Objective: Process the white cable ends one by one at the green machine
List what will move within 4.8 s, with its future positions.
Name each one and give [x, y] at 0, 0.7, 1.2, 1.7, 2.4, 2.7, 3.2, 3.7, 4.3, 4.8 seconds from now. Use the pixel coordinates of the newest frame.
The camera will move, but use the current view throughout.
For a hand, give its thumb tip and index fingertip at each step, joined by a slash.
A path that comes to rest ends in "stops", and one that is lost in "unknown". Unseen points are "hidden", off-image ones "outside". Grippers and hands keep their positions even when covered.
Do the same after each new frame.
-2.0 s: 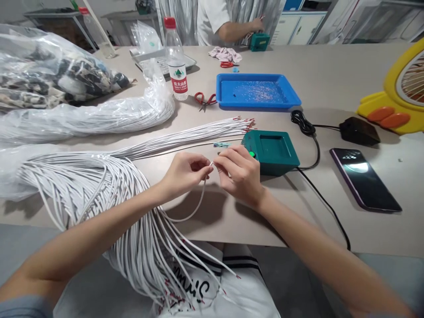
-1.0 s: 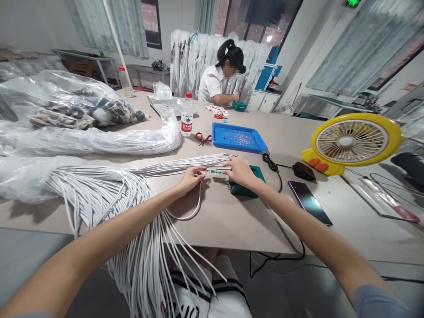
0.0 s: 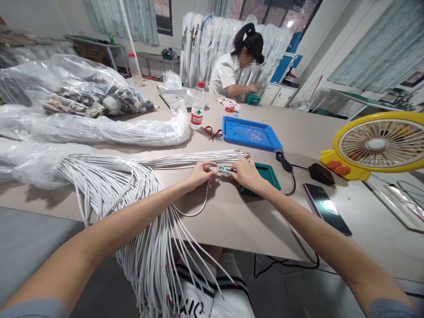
white cable with red wire ends: [202, 207] [203, 206] [204, 204] [206, 211] [213, 230] [187, 166] [185, 161] hidden hidden hidden
white cable with red wire ends: hidden hidden hidden hidden hidden hidden hidden [240, 229] [212, 208] [210, 207]
left hand: [219, 173]/[218, 167] [219, 174]/[218, 169] [219, 168]/[218, 166] [226, 179]/[221, 183] [228, 210]/[226, 217] [202, 168]/[204, 171] [192, 158]/[193, 157] [245, 230]/[242, 244] [231, 185]/[228, 192] [231, 186]/[226, 190]
right hand: [229, 173]/[232, 174] [233, 163]/[234, 165] [231, 169]/[225, 166] [223, 177]/[221, 174] [236, 170]/[229, 177] [229, 174]/[223, 183] [218, 182]/[215, 191] [214, 186]/[212, 197] [229, 177]/[225, 179] [233, 176]/[229, 180]

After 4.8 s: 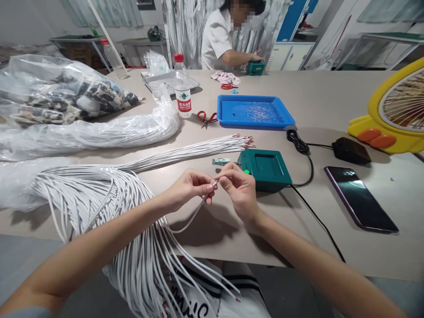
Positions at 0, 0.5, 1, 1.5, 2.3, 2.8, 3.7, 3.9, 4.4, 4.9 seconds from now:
left hand: [218, 188]/[215, 193] [217, 185]/[216, 186] [217, 189]/[214, 188] [218, 189]/[213, 189] [217, 190]/[210, 187] [216, 180]/[212, 184] [216, 182]/[211, 186] [217, 182]/[210, 186] [215, 180]/[210, 185] [218, 187]/[213, 187]
right hand: [219, 176]/[215, 181] [221, 175]/[220, 166] [218, 177]/[215, 169] [218, 176]/[216, 174] [216, 175]/[216, 179] [215, 175]/[217, 181] [222, 175]/[211, 175] [225, 173]/[214, 172] [222, 175]/[211, 173] [213, 174]/[213, 177]

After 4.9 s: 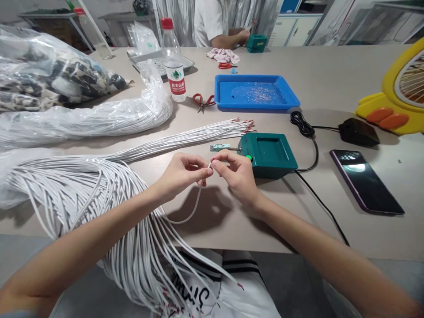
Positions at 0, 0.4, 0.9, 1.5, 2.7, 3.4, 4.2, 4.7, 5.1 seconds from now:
left hand: [218, 174]/[212, 174] [213, 165]/[210, 168] [217, 174]/[211, 174] [214, 169]/[212, 174] [216, 169]/[213, 173] [216, 171]/[212, 176] [215, 170]/[210, 174] [216, 172]/[209, 171] [212, 171]/[212, 177]
right hand: [212, 160]/[212, 164] [212, 161]/[216, 167] [212, 160]/[213, 165] [213, 162]/[211, 152] [217, 163]/[216, 165] [213, 163]/[211, 163] [217, 160]/[208, 163] [211, 163]/[211, 167] [214, 163]/[216, 172]

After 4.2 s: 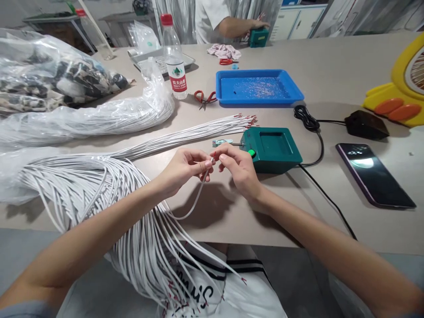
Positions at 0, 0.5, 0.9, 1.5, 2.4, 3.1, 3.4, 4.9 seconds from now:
white cable with red wire ends: [192, 208] [195, 208] [198, 209] [194, 206] [188, 207] [199, 194] stops
left hand: [218, 164]/[213, 169] [220, 166]/[212, 166] [216, 166]/[215, 172] [215, 164]/[211, 168] [211, 165]/[211, 168] [208, 152]/[209, 154] [209, 152]/[210, 141] [210, 154]/[211, 150]
right hand: [220, 155]/[212, 158] [214, 158]/[214, 162] [218, 158]/[220, 167] [218, 153]/[213, 153] [217, 162]/[213, 165] [213, 151]/[217, 158] [224, 142]/[225, 140] [221, 148]/[229, 151]

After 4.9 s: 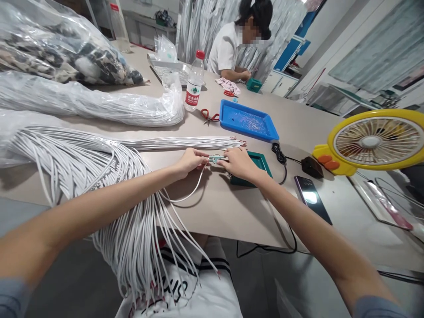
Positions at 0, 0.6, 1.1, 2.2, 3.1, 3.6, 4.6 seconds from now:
white cable with red wire ends: [194, 190] [190, 189] [197, 197] [175, 212] [173, 144] hidden hidden
white cable with red wire ends: hidden hidden hidden hidden hidden [231, 258] [197, 196]
left hand: [212, 161]/[212, 158] [213, 153]/[213, 148] [224, 162]/[225, 165] [214, 291]/[204, 283] [189, 138]/[179, 147] [242, 267]/[246, 280] [230, 168]/[222, 176]
right hand: [221, 159]/[225, 163] [229, 157]/[220, 155] [217, 171]/[209, 172] [218, 169]/[210, 170] [218, 170]/[210, 169] [217, 171]/[210, 170] [230, 164]/[226, 167]

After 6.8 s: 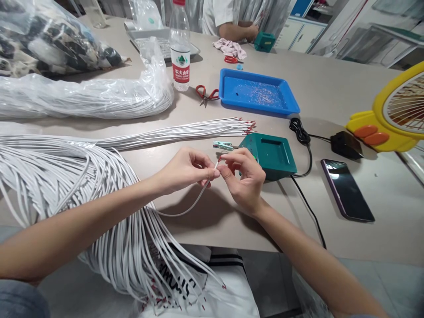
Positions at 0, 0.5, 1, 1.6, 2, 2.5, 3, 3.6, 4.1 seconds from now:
white cable with red wire ends: [189, 208] [188, 206] [188, 204] [188, 212] [189, 212] [189, 211] [190, 211] [190, 205] [179, 197]
left hand: [224, 178]/[212, 179] [220, 174]/[211, 177] [222, 172]/[212, 177] [218, 166]/[215, 178] [223, 168]/[217, 178] [222, 166]/[218, 176] [223, 167]/[217, 178] [222, 170]/[213, 177] [206, 160]/[212, 167]
right hand: [219, 166]/[219, 160] [230, 159]/[223, 157] [222, 161]/[223, 167] [219, 164]/[218, 153] [219, 164]/[218, 156] [221, 165]/[220, 162] [224, 157]/[219, 158] [220, 165]/[220, 168] [218, 164]/[222, 173]

